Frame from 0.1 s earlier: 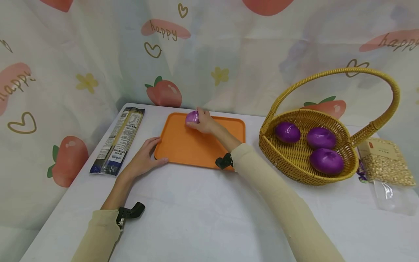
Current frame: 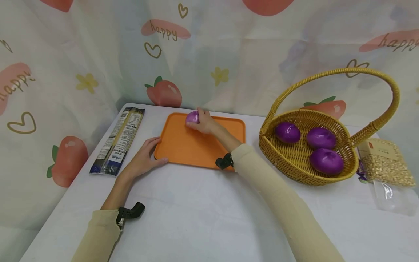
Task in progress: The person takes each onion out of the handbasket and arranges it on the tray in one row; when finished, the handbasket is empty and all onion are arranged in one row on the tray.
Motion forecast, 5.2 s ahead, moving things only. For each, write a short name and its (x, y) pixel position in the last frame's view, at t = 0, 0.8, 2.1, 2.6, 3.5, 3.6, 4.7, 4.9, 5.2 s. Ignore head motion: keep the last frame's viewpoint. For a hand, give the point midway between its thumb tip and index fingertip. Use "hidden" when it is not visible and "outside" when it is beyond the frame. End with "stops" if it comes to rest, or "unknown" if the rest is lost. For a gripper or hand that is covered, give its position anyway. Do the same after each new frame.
right hand: (201, 115) (202, 115) (205, 109) (213, 105) (217, 110) (217, 112) (220, 131) (222, 133) (227, 138)

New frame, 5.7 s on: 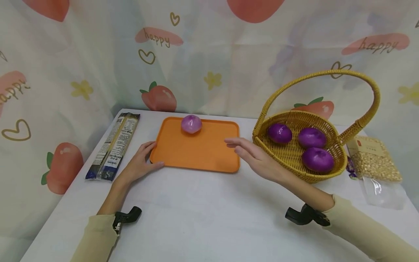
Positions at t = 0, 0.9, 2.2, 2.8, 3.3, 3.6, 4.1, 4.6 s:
right hand: (237, 144) (258, 153) (278, 145) (282, 142) (281, 142) (283, 138) (285, 133) (283, 127)

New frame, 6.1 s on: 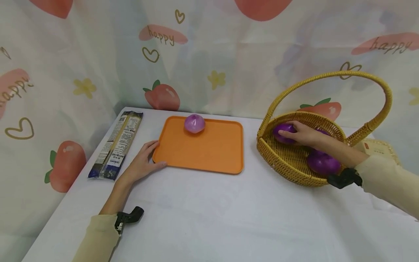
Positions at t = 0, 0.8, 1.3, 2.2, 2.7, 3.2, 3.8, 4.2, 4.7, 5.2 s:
dark purple onion: (286, 133) (291, 129) (293, 130) (295, 134) (294, 136) (290, 137) (284, 140) (280, 144) (275, 147) (265, 149)
right hand: (289, 128) (297, 121) (298, 123) (299, 125) (296, 127) (293, 128) (287, 131) (281, 136) (276, 140) (267, 143)

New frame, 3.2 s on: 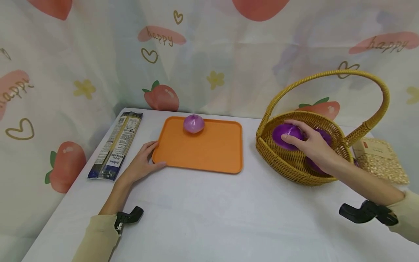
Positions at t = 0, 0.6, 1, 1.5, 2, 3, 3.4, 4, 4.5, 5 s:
dark purple onion: (288, 137) (283, 139) (278, 143) (274, 147) (264, 149) (243, 147) (240, 140) (235, 135) (231, 128) (230, 128)
right hand: (291, 127) (285, 131) (279, 135) (275, 139) (266, 143) (246, 142) (243, 134) (239, 129) (235, 122) (235, 120)

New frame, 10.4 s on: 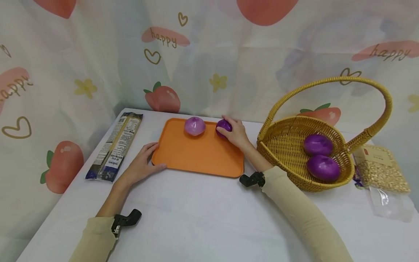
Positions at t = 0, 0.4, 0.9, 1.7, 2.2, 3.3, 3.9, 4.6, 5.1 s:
right hand: (227, 122) (228, 122) (230, 122) (237, 135) (243, 144) (261, 154) (275, 160) (288, 162) (298, 164)

